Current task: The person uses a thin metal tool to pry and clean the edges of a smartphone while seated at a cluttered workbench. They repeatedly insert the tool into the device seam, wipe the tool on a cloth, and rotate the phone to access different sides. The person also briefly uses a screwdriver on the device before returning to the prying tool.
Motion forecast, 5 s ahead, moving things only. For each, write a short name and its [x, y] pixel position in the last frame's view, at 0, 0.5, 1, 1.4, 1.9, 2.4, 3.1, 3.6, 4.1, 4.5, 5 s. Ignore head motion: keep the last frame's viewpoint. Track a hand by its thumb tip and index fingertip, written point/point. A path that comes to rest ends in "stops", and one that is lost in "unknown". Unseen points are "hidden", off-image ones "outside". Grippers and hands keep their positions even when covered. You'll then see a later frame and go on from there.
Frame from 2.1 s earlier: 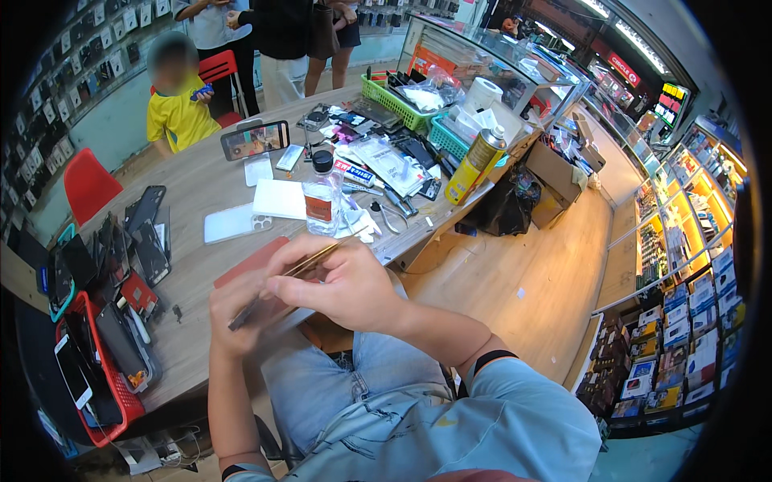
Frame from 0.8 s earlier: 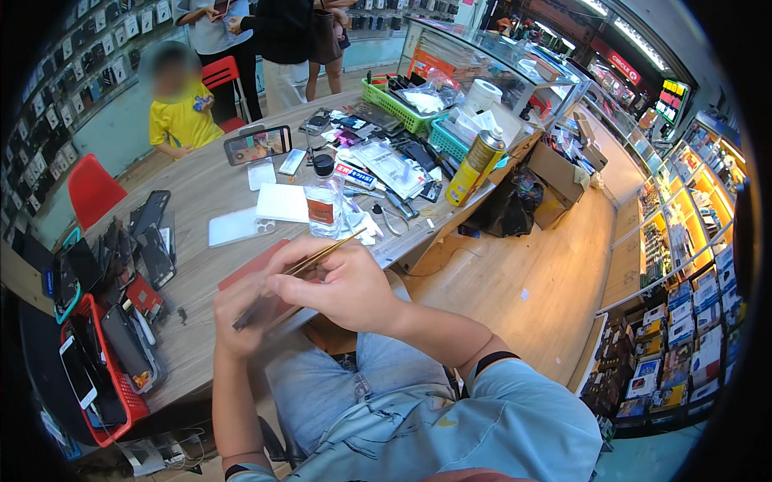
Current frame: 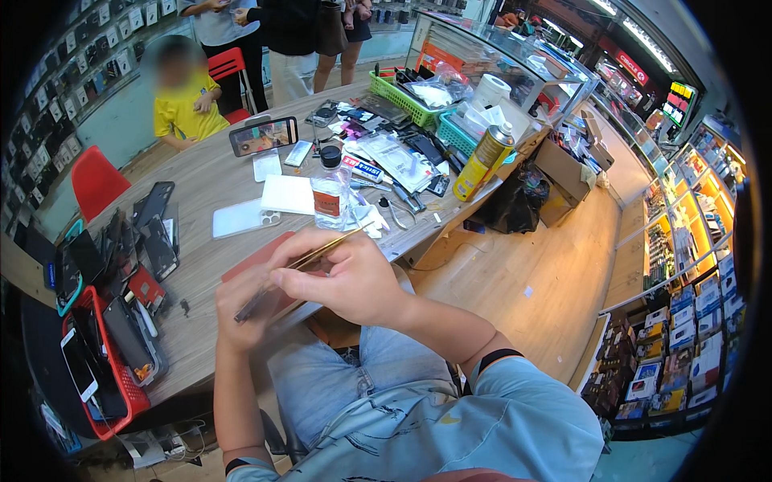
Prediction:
dark smartphone: [255, 304] [255, 304] [265, 299] [280, 289] [283, 286] [281, 287] [281, 290] [250, 310] [244, 309] [248, 307] [279, 292]
thin gold metal pry tool: [320, 252] [322, 253] [327, 249] [311, 261] [306, 266] [304, 269] [297, 276] [316, 261] [309, 268] [316, 262] [303, 273]
left hand: [273, 294]/[280, 279] [276, 293]/[282, 277] [286, 296]/[284, 267] [292, 291]/[290, 261] [294, 289]/[289, 262] [294, 288]/[288, 263] [298, 294]/[289, 262] [280, 301]/[278, 272] [274, 298]/[275, 270] [281, 304]/[275, 268] [300, 296]/[287, 263]
right hand: [280, 282]/[275, 272] [284, 282]/[277, 273] [290, 277]/[283, 267] [299, 270]/[293, 256] [299, 269]/[294, 255] [298, 273]/[291, 259] [291, 282]/[285, 266] [276, 295]/[271, 284] [272, 300]/[267, 290] [271, 295]/[266, 283] [292, 287]/[284, 267]

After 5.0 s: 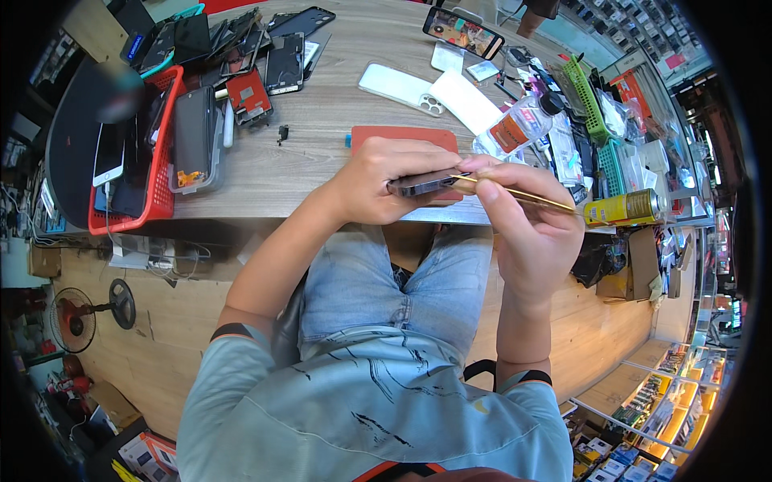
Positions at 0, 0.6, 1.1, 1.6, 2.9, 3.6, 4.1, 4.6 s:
dark smartphone: [428, 183] [424, 182] [425, 182] [424, 180] [412, 163] [411, 157] [416, 147] [426, 167]
thin gold metal pry tool: [519, 193] [518, 195] [518, 193] [516, 191] [471, 159] stops
small white cleaning brush: hidden hidden hidden hidden hidden hidden [596, 120] [485, 161]
left hand: [444, 201]/[461, 163] [443, 202]/[456, 161] [441, 202]/[453, 163] [440, 199]/[453, 160] [432, 167]/[442, 152] [429, 167]/[439, 148] [433, 151]/[440, 136] [440, 162]/[447, 137]
right hand: [478, 193]/[484, 169] [476, 191]/[480, 166] [475, 191]/[479, 166] [472, 192]/[477, 167] [525, 173]/[527, 161] [515, 150]/[522, 153] [588, 147]/[596, 134] [491, 219]/[501, 168]

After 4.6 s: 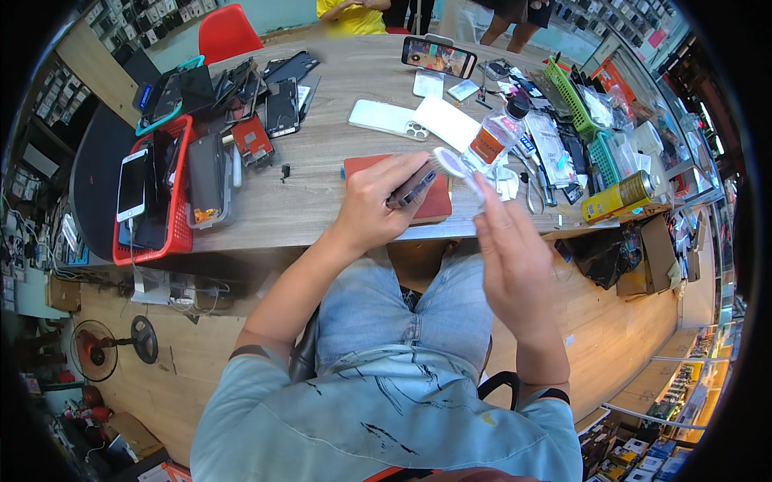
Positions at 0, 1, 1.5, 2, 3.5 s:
small white cleaning brush: [460, 172] [465, 197] [452, 179] [453, 215] [521, 162]
right hand: [475, 225]/[473, 176] [468, 237]/[473, 195] [466, 235]/[471, 188] [462, 248]/[465, 208] [516, 168]/[524, 154]

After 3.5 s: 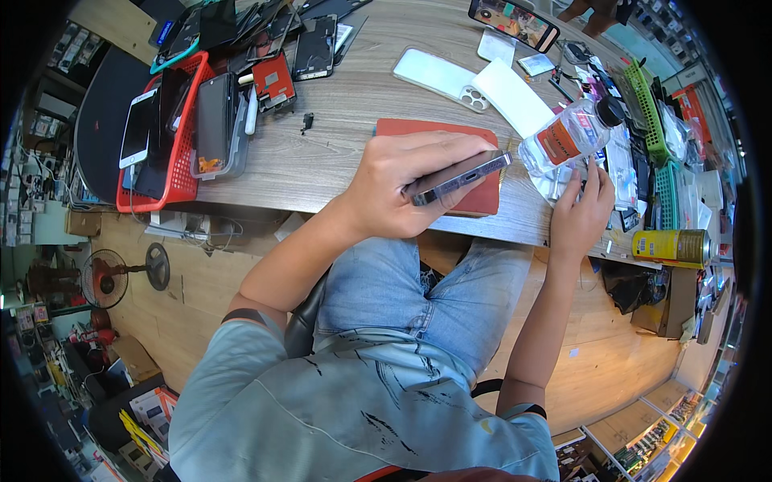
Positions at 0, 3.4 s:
dark smartphone: [460, 177] [429, 129]
left hand: [470, 177]/[487, 146] [388, 69]/[456, 83]

